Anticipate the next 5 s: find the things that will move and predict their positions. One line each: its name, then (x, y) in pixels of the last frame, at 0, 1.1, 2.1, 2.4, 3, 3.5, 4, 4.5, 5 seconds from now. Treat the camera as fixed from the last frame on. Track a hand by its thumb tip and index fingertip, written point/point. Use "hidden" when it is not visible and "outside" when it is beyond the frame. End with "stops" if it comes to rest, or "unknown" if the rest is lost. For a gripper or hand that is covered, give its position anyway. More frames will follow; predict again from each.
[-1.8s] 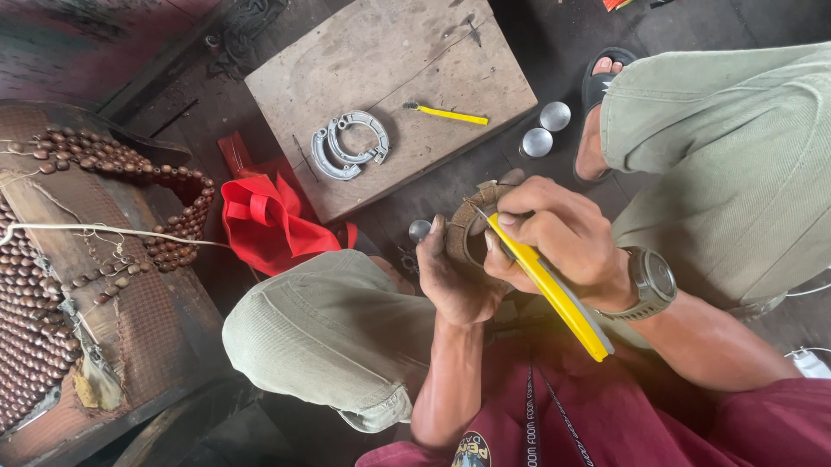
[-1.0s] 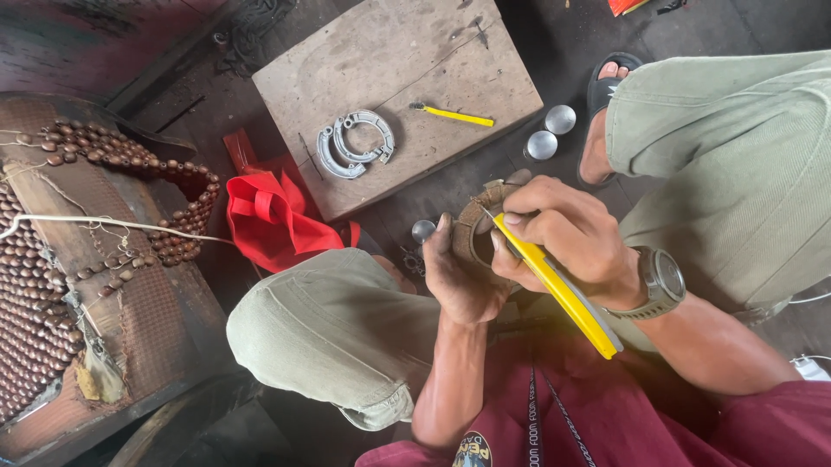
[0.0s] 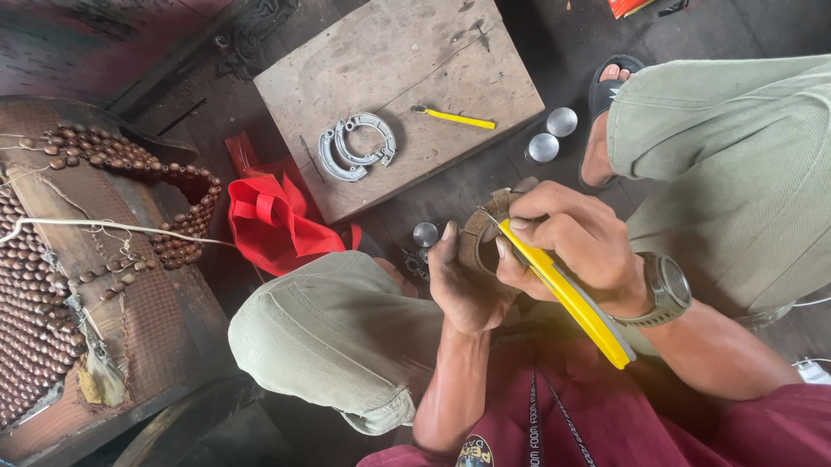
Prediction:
large yellow utility knife: (564, 288) (613, 275) (580, 280) (578, 280) (575, 270) (574, 271) (641, 269) (629, 227) (621, 195)
brown clutch friction ring: (497, 246) (508, 246) (496, 239) (499, 237) (499, 231) (499, 231) (516, 247) (509, 227) (542, 216)
left hand: (437, 231)/(490, 208) (452, 228)/(537, 187) (441, 224)/(508, 181) (443, 223)/(507, 186) (439, 222)/(490, 200) (442, 220)/(494, 198) (456, 231)/(534, 211) (433, 206)/(514, 165) (455, 197)/(531, 206)
right hand: (494, 242)/(513, 240) (542, 236)/(580, 220) (504, 237)/(517, 228) (502, 230)/(518, 226) (505, 224)/(524, 219) (506, 232)/(527, 225) (556, 233)/(592, 209) (555, 187)/(591, 165) (558, 134)/(589, 122)

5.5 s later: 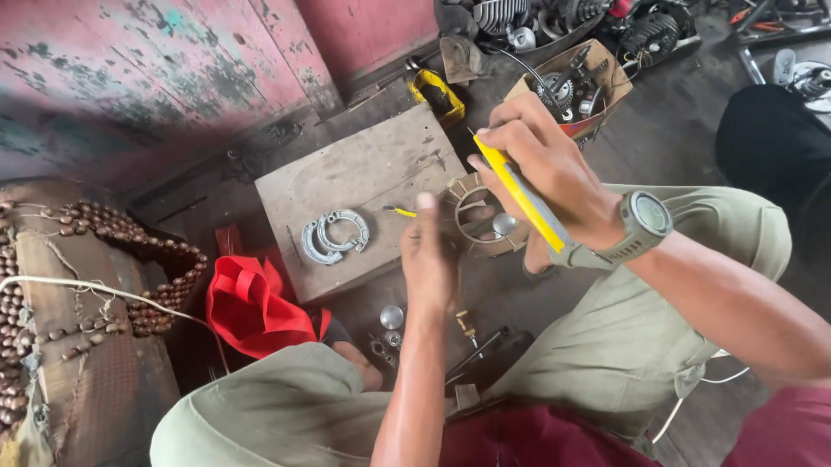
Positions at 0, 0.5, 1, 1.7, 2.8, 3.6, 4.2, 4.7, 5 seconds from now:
large yellow utility knife: (521, 191) (536, 187) (557, 189) (545, 223) (510, 249) (495, 256) (494, 260) stops
brown clutch friction ring: (484, 215) (486, 214) (477, 228) (472, 235) (459, 235) stops
left hand: (425, 185)/(465, 213) (460, 229)/(489, 211) (427, 227)/(484, 210) (415, 229)/(475, 206) (419, 226)/(463, 209) (411, 232)/(467, 213) (419, 230)/(472, 214) (412, 223)/(467, 211) (416, 224)/(469, 213)
right hand: (476, 163)/(480, 138) (487, 157)/(500, 144) (505, 165)/(521, 148) (487, 212)/(503, 182) (453, 237)/(469, 211) (456, 233)/(463, 218) (460, 231)/(464, 220) stops

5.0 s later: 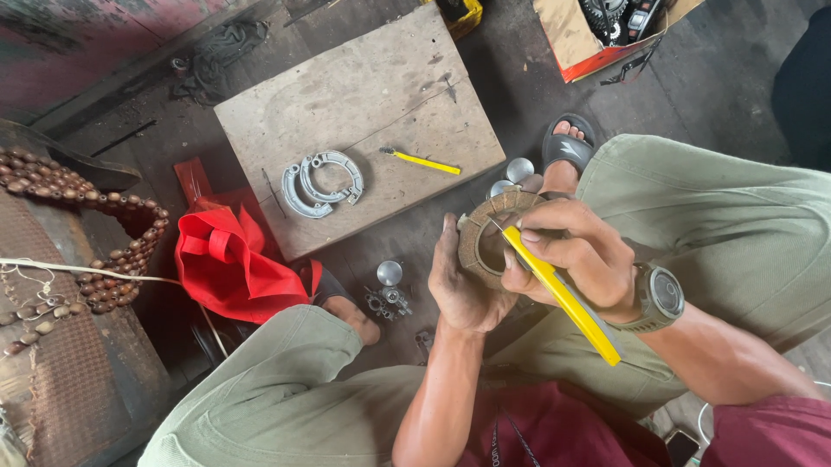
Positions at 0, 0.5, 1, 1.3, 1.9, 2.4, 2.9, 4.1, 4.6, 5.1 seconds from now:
large yellow utility knife: (560, 291) (551, 282) (566, 286) (577, 288) (568, 290) (570, 290) (558, 288) (554, 281) (559, 291) (553, 288)
left hand: (438, 217)/(511, 211) (448, 223)/(511, 214) (449, 224)/(500, 216) (452, 228)/(495, 217) (437, 222)/(498, 210) (437, 220)/(501, 207) (441, 221)/(497, 205) (444, 220)/(502, 201) (434, 218)/(494, 202) (441, 217)/(493, 201)
right hand: (505, 247)/(522, 237) (505, 237)/(518, 234) (504, 232)/(520, 228) (507, 243)/(522, 231) (496, 246)/(512, 232) (504, 245)/(523, 235) (496, 235)/(513, 231) stops

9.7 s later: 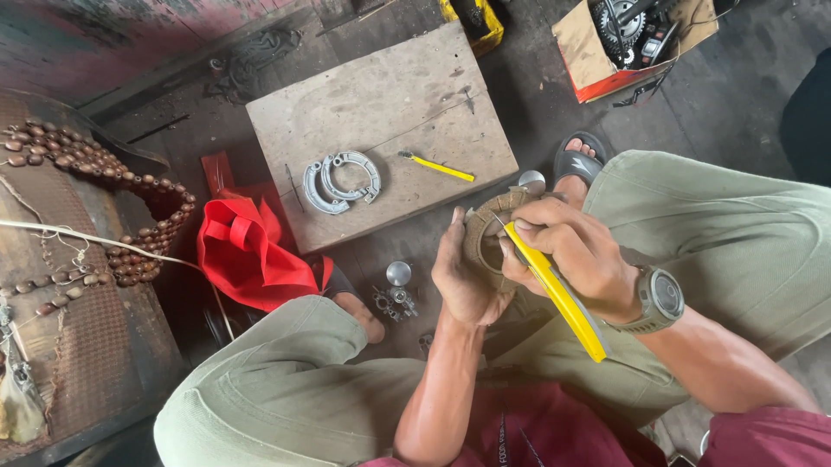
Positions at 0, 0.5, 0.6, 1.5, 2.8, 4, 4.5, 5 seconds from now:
large yellow utility knife: (556, 287) (555, 287) (554, 286) (553, 285) (559, 289) (555, 290) (549, 296) (544, 307)
brown clutch friction ring: (499, 240) (501, 241) (501, 241) (502, 241) (504, 241) (502, 245) (491, 250) (477, 262)
left hand: (451, 222)/(503, 206) (454, 216)/(509, 203) (450, 213)/(504, 201) (453, 221)/(510, 209) (452, 215)/(510, 194) (447, 205)/(516, 196) (441, 223)/(497, 207) (433, 236)/(502, 205)
right hand: (505, 231)/(519, 236) (507, 229)/(517, 234) (506, 232)/(518, 232) (500, 238)/(517, 236) (502, 237)/(519, 232) (498, 242)/(516, 234) (494, 250)/(521, 243) (483, 258)/(514, 257)

